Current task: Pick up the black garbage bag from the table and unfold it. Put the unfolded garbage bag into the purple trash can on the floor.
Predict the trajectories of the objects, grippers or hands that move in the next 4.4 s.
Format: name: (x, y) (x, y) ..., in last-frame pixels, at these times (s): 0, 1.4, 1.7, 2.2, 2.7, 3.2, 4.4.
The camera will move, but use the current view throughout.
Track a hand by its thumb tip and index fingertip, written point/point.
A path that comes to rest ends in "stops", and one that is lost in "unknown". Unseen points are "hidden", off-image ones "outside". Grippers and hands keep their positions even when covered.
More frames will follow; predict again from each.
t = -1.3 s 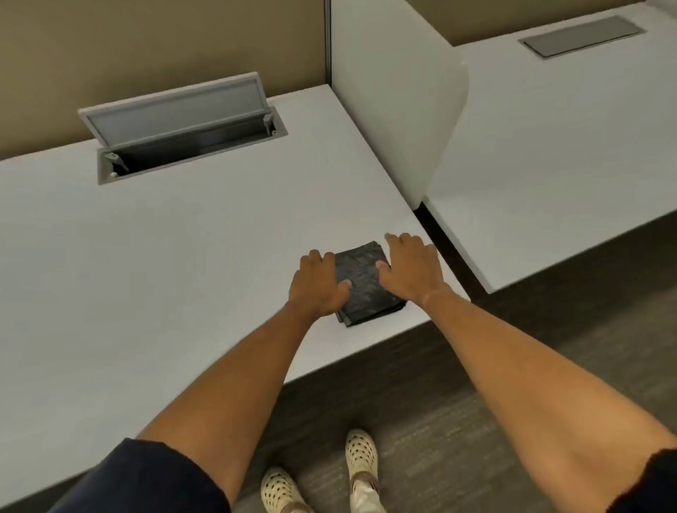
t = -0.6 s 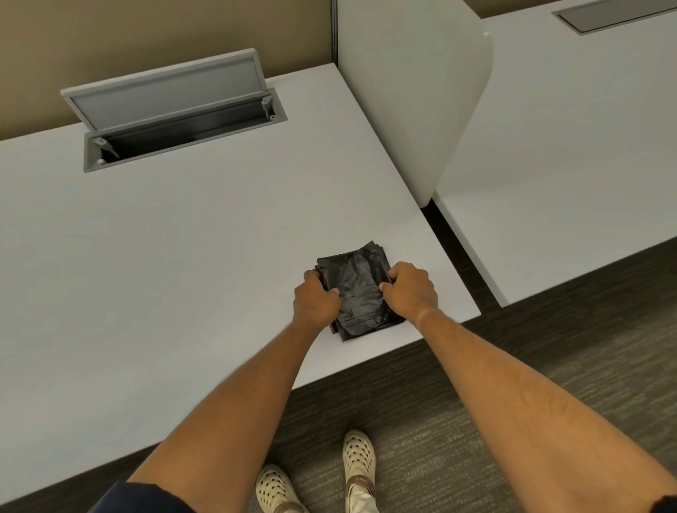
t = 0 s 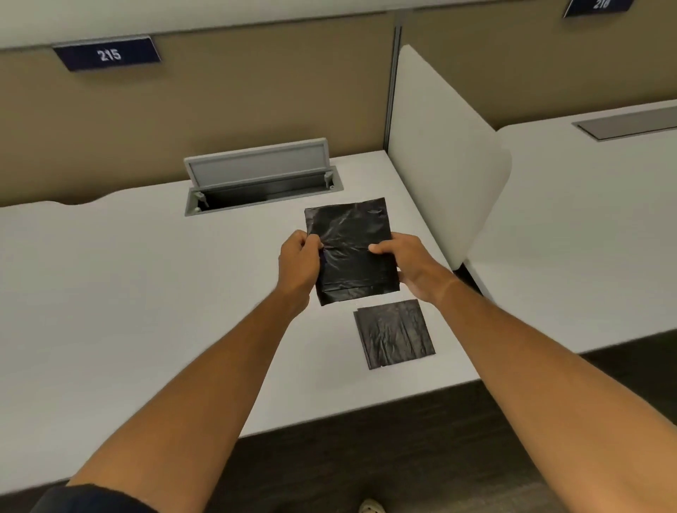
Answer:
black garbage bag: (351, 251) (158, 233) (180, 286) (164, 260) (91, 336) outside outside
left hand: (311, 237)/(319, 246) (31, 281)/(33, 290) (100, 188)/(109, 207) (109, 184)/(114, 191) outside outside outside
right hand: (371, 246)/(368, 248) (252, 165)/(269, 123) (178, 178)/(185, 122) (105, 179)/(119, 135) outside outside outside

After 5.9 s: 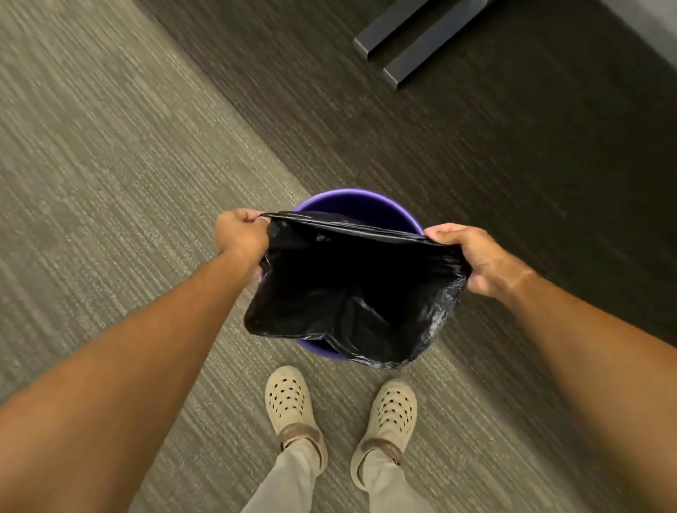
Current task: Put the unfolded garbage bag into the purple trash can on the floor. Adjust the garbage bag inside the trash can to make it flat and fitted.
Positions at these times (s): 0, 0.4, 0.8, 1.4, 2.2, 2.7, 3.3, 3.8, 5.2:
black garbage bag: (358, 288) (349, 259) (348, 261) (354, 269) stops
left hand: (263, 218)/(269, 218) (277, 184)/(270, 191) (279, 207)/(270, 215) (266, 270)/(261, 271) (275, 334)/(269, 322) (284, 345)/(285, 336) (270, 319)/(280, 311) (260, 313)/(272, 309) (275, 215)/(278, 224)
right hand: (427, 238)/(422, 234) (411, 188)/(415, 193) (405, 205)/(412, 214) (444, 264)/(442, 267) (428, 335)/(428, 331) (406, 345)/(405, 341) (428, 313)/(406, 311) (447, 308)/(428, 316) (411, 191)/(415, 209)

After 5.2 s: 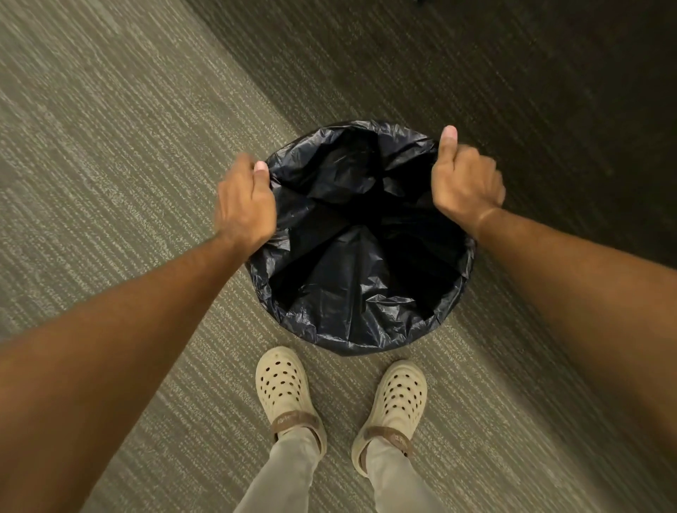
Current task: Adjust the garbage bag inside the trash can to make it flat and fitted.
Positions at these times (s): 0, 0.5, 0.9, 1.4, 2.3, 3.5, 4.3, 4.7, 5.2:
left hand: (258, 161)/(263, 174) (284, 142)/(280, 164) (282, 193)/(261, 170) (284, 199)/(254, 146) (337, 268)/(333, 234) (349, 290)/(331, 247) (274, 169)/(276, 154) (276, 156)/(276, 173) (276, 159)/(274, 179)
right hand: (450, 128)/(447, 157) (394, 101)/(405, 142) (353, 207)/(350, 200) (305, 267)/(307, 252) (371, 270)/(355, 233) (352, 296)/(357, 257) (385, 124)/(394, 136) (385, 113)/(399, 138) (394, 109)/(404, 145)

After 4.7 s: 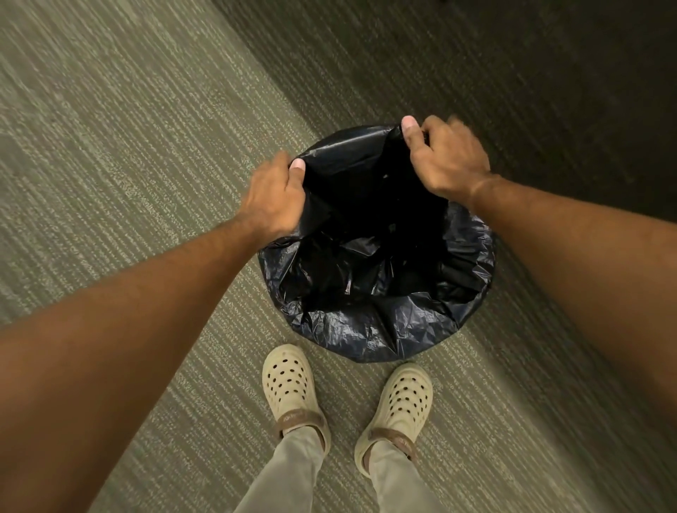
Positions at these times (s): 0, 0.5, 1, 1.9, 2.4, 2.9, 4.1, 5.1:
black garbage bag: (376, 243) (377, 243) (377, 244) (375, 242) (372, 236) (373, 238) (382, 240) (570, 27)
purple trash can: (376, 243) (376, 243) (376, 243) (376, 243) (376, 243) (376, 243) (385, 241) (558, 38)
left hand: (296, 157)/(294, 173) (296, 159)/(293, 180) (266, 214)/(259, 220) (259, 301)/(263, 307) (306, 334)/(313, 343) (301, 344)/(316, 345) (328, 314)/(295, 296) (488, 96)/(451, 85)
right hand: (409, 116)/(420, 142) (418, 112)/(426, 149) (474, 176)/(464, 203) (505, 280)/(471, 283) (461, 328)/(435, 347) (460, 334)/(431, 336) (406, 325)/(435, 313) (562, 122)/(574, 114)

